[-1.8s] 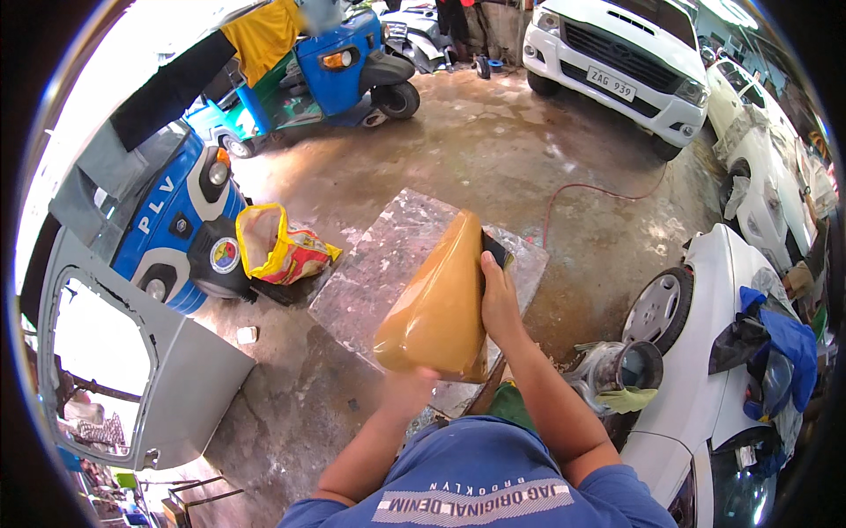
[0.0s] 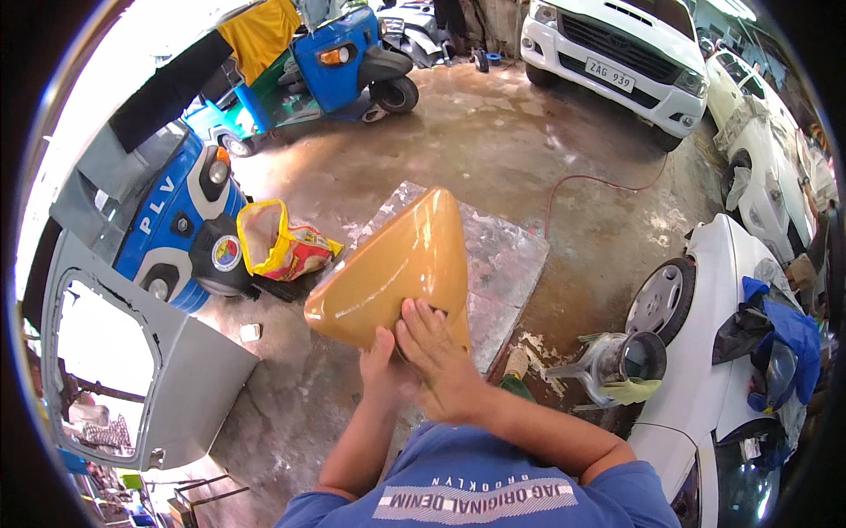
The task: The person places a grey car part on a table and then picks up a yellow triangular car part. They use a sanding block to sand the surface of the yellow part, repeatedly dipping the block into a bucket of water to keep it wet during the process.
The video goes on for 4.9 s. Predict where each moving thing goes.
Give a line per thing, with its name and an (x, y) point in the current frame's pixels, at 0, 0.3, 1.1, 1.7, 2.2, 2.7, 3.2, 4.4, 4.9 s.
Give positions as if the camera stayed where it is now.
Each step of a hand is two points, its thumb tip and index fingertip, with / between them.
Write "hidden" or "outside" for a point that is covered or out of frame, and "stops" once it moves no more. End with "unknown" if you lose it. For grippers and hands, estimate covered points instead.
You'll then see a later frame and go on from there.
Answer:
yellow triangular car part: (400, 277) (411, 285) (434, 340) (475, 311) (529, 320) (556, 344) (566, 312) (532, 334) (536, 336)
black sanding block: (423, 317) (422, 307) (495, 279) (586, 333) (620, 354) (610, 371) (629, 311) (568, 297) (576, 273)
left hand: (379, 333)/(395, 298) (398, 340)/(411, 308) (381, 315)/(414, 307) (445, 325)/(455, 308) (505, 311)/(514, 304) (533, 329)/(533, 327) (551, 317)/(546, 307) (546, 364)/(529, 338) (535, 375)/(523, 352)
right hand: (409, 355)/(408, 299) (414, 356)/(413, 301) (503, 279)/(498, 270) (528, 306)/(501, 311) (617, 354)/(611, 362) (608, 369)/(612, 366) (626, 325)/(627, 299) (580, 326)/(569, 287) (576, 310)/(566, 271)

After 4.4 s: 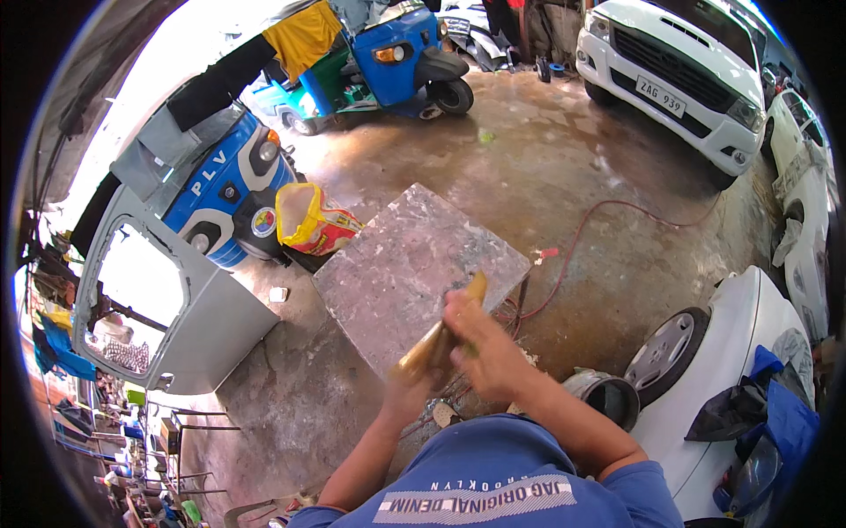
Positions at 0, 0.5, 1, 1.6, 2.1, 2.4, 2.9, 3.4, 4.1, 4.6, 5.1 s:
yellow triangular car part: (434, 341) (441, 345) (420, 339) (418, 320) (414, 317) (418, 293) (411, 292) (410, 280) (463, 329) (482, 337) (495, 333)
black sanding block: (455, 314) (477, 294) (433, 324) (430, 315) (431, 300) (412, 315) (447, 334) (436, 309) (510, 255) (530, 294) (542, 315)
left hand: (437, 373)/(431, 344) (427, 379)/(423, 355) (420, 384)/(412, 354) (402, 355)/(402, 328) (401, 356)/(395, 324) (380, 331)/(391, 306) (368, 317)/(374, 293) (377, 311)/(378, 286) (453, 319)/(442, 300) (459, 367)/(442, 336) (447, 387)/(447, 351)
right hand: (464, 346)/(455, 305) (467, 330)/(466, 289) (443, 357)/(440, 316) (431, 352)/(443, 301) (420, 334)/(436, 280) (407, 363)/(413, 309) (438, 371)/(446, 320) (432, 345)/(445, 290) (516, 264)/(508, 275) (543, 290)/(533, 300) (550, 304)/(533, 313)

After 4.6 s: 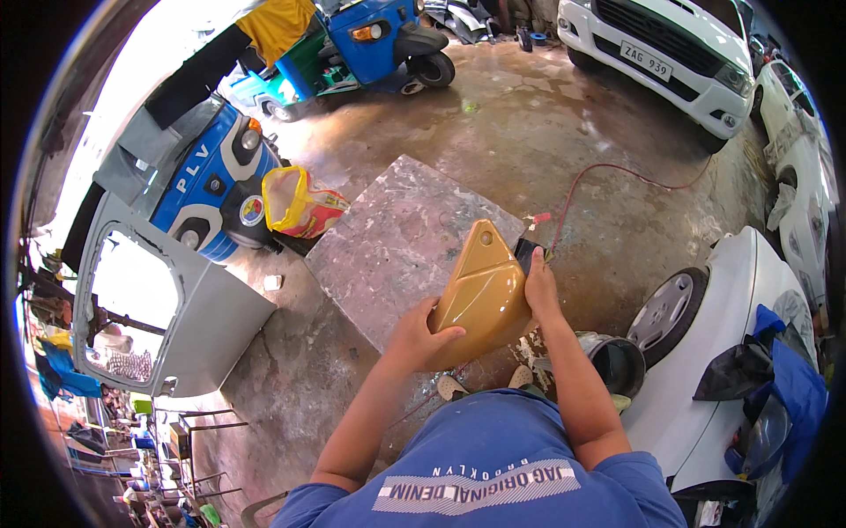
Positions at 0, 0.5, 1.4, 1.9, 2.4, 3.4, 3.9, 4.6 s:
yellow triangular car part: (481, 301) (494, 296) (538, 313) (500, 326) (471, 344) (479, 311) (455, 310) (451, 305)
black sanding block: (526, 255) (539, 276) (578, 316) (601, 376) (605, 372) (556, 308) (473, 293) (470, 296)
left hand: (460, 333)/(440, 302) (450, 354)/(447, 318) (513, 340)/(507, 319) (482, 351)/(471, 333) (451, 379)/(438, 361) (476, 340)/(462, 326) (458, 343)/(448, 328) (451, 341)/(446, 324)
right hand: (540, 250)/(529, 261) (548, 264)/(530, 275) (581, 322)/(572, 324) (599, 383)/(603, 379) (596, 381)/(601, 378) (563, 312)/(556, 298) (494, 307)/(476, 279) (464, 308)/(457, 294)

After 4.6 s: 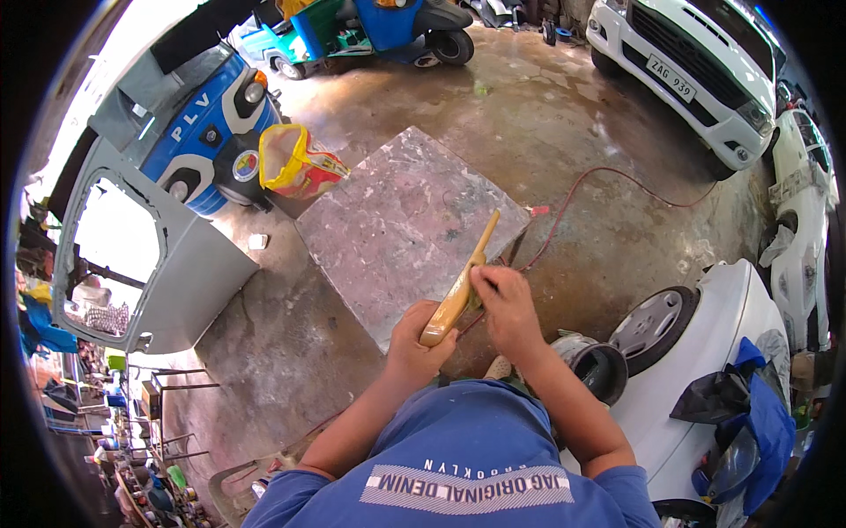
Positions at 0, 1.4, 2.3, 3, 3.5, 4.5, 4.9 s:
yellow triangular car part: (457, 293) (458, 280) (462, 288) (456, 295) (476, 297) (457, 274) (467, 294)
black sanding block: (478, 286) hidden (435, 326) (512, 300) (531, 308) (478, 287) (493, 279)
left hand: (453, 331)/(449, 312) (441, 338)/(438, 317) (440, 336)/(434, 319) (438, 335)/(433, 310) (457, 306)/(438, 255) (481, 299)/(480, 286) (480, 310)/(480, 306)
right hand: (471, 298)/(465, 282) (450, 328)/(439, 306) (457, 323)/(448, 302) (519, 290)/(517, 263) (550, 289)/(536, 282) (462, 281)/(478, 257) (470, 274)/(483, 263)

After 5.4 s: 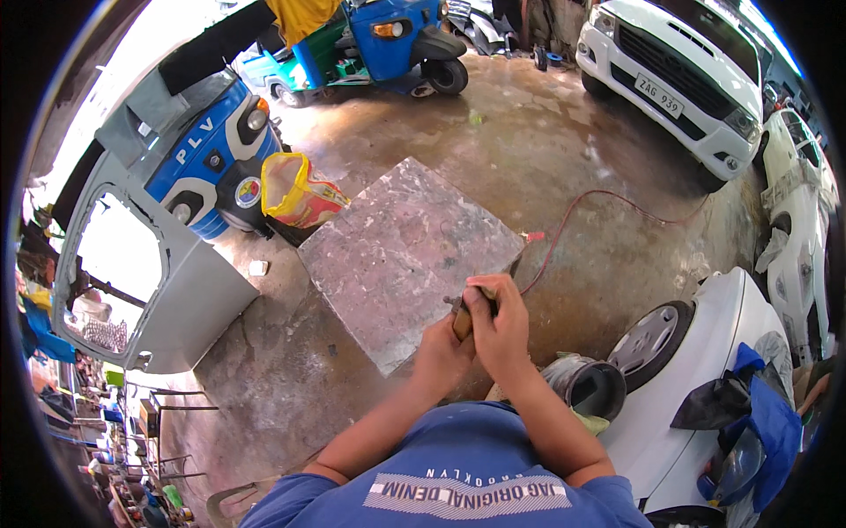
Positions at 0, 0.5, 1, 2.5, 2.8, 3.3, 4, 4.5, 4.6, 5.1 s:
yellow triangular car part: (461, 319) (456, 322) (455, 310) (454, 306) (461, 313) (458, 305) (480, 328) (488, 332) (488, 336) (489, 321)
black sanding block: (485, 302) (476, 297) (474, 305) (474, 327) (491, 317) (474, 325) (550, 310) (555, 308) (553, 306) (548, 262)
left hand: (474, 333)/(474, 329) (469, 341)/(468, 338) (466, 341)/(465, 336) (470, 341)/(471, 335) (471, 345)/(470, 338) (468, 344)/(470, 334) (435, 375)/(436, 337) (427, 413)/(438, 358) (440, 414)/(449, 366) (458, 384)/(460, 358)
right hand: (460, 301)/(475, 287) (457, 293)/(472, 287) (458, 305)/(473, 292) (461, 317)/(475, 303) (466, 316)/(488, 301) (454, 333)/(480, 314) (528, 307)/(528, 291) (563, 271)/(551, 271) (562, 271)/(549, 271) (542, 242)/(538, 241)

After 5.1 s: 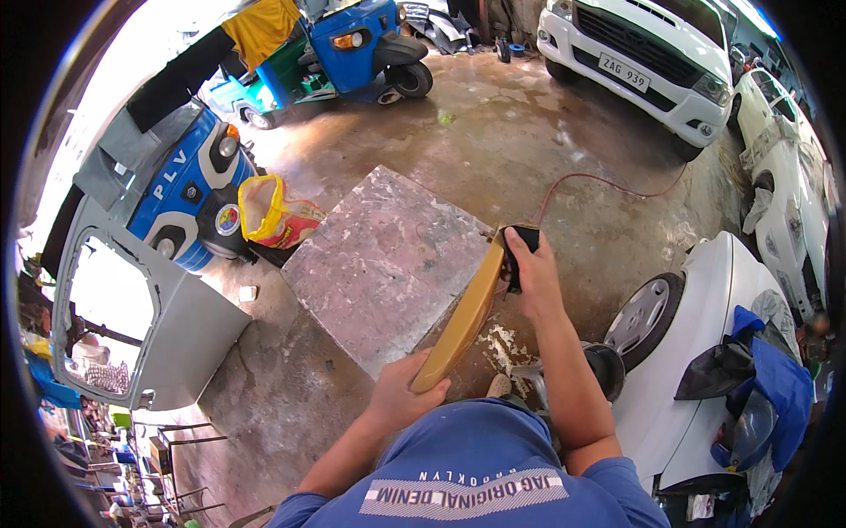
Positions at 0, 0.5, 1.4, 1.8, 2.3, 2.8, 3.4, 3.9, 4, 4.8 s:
yellow triangular car part: (465, 319) (452, 304) (453, 313) (442, 343) (435, 326) (424, 343) (434, 359) (445, 367) (442, 358) (446, 354)
black sanding block: (518, 252) (493, 263) (461, 329) (483, 327) (485, 322) (467, 317) (467, 325) (466, 334) (453, 346) (506, 315)
left hand: (443, 384)/(442, 359) (440, 372)/(438, 341) (438, 366)/(441, 342) (449, 360)/(445, 334) (437, 350)/(423, 330) (431, 369)/(432, 346) (450, 382)/(446, 365) (459, 383)/(450, 372) (460, 383)/(449, 374) (443, 373)/(439, 360)
right hand: (509, 233)/(507, 233) (473, 260)/(475, 256) (441, 332)/(457, 309) (464, 324)/(475, 324) (468, 315)/(470, 317) (447, 337)/(467, 305) (445, 354)/(460, 314) (450, 361)/(460, 321) (446, 366)/(453, 326) (495, 330)/(501, 294)

